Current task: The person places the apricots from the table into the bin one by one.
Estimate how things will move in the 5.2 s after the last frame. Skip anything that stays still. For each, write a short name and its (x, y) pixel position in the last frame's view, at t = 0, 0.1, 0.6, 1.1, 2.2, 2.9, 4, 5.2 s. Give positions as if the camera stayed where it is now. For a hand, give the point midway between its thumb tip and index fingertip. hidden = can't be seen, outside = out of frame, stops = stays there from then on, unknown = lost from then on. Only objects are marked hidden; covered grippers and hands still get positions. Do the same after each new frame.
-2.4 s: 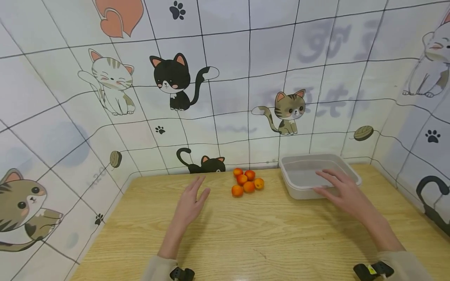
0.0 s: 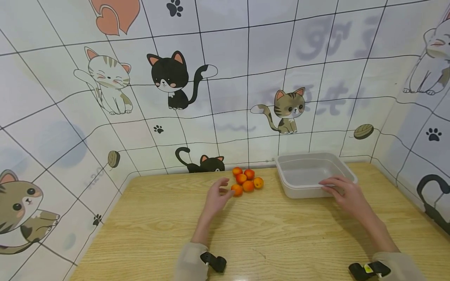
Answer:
orange apricot: (237, 190) (237, 190) (237, 189) (237, 189) (239, 183) (248, 176) (274, 174) (291, 181)
left hand: (234, 186) (235, 186) (239, 186) (241, 189) (243, 182) (252, 176) (278, 174) (292, 177)

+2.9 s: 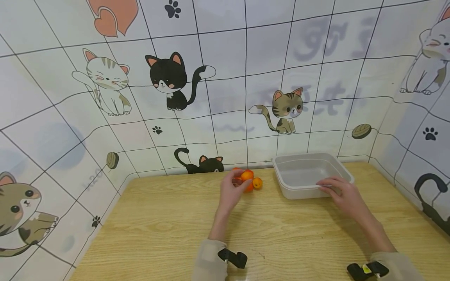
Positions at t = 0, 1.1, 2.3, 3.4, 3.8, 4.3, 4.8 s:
orange apricot: (247, 176) (273, 174) (290, 181) (295, 187) hidden hidden hidden
left hand: (251, 176) (277, 174) (291, 177) (282, 178) (274, 178) (263, 178) (254, 181)

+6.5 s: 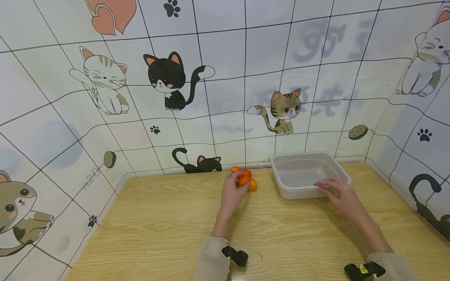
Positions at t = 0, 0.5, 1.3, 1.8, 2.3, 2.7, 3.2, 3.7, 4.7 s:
red-orange apricot: (244, 180) (249, 176) (270, 176) (284, 178) (288, 180) (295, 180) (309, 186) stops
left hand: (251, 179) (256, 175) (277, 175) (291, 177) (294, 178) (294, 177) (288, 176) (274, 175) (260, 180)

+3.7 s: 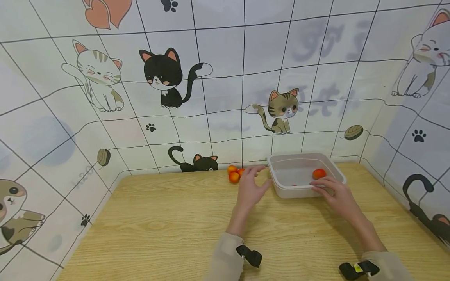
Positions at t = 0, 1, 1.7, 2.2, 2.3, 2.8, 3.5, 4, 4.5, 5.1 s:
yellow-orange apricot: (249, 184) (249, 184) (248, 185) (246, 185) (246, 184) (246, 181) (248, 177) (252, 174) (262, 172) (277, 174)
left hand: (271, 174) (257, 180) (254, 184) (251, 184) (251, 183) (251, 180) (253, 176) (256, 173) (265, 172) (280, 174)

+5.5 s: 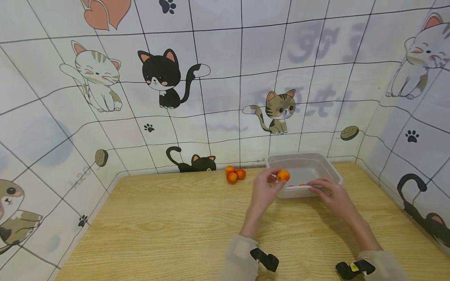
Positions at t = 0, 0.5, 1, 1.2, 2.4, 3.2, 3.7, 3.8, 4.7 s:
yellow-orange apricot: (283, 176) (286, 184) hidden hidden hidden hidden hidden hidden hidden
left hand: (287, 176) (286, 177) (281, 176) (278, 175) (251, 172) (241, 175) (239, 180) stops

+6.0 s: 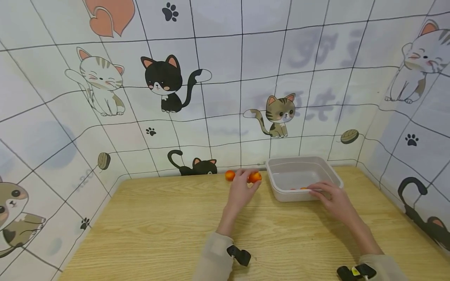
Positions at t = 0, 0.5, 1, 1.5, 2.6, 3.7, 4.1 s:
red-blushed apricot: (255, 177) (268, 176) (281, 179) (290, 187) stops
left hand: (263, 176) (276, 176) (289, 179) (287, 179) (268, 174) (252, 175) (250, 176)

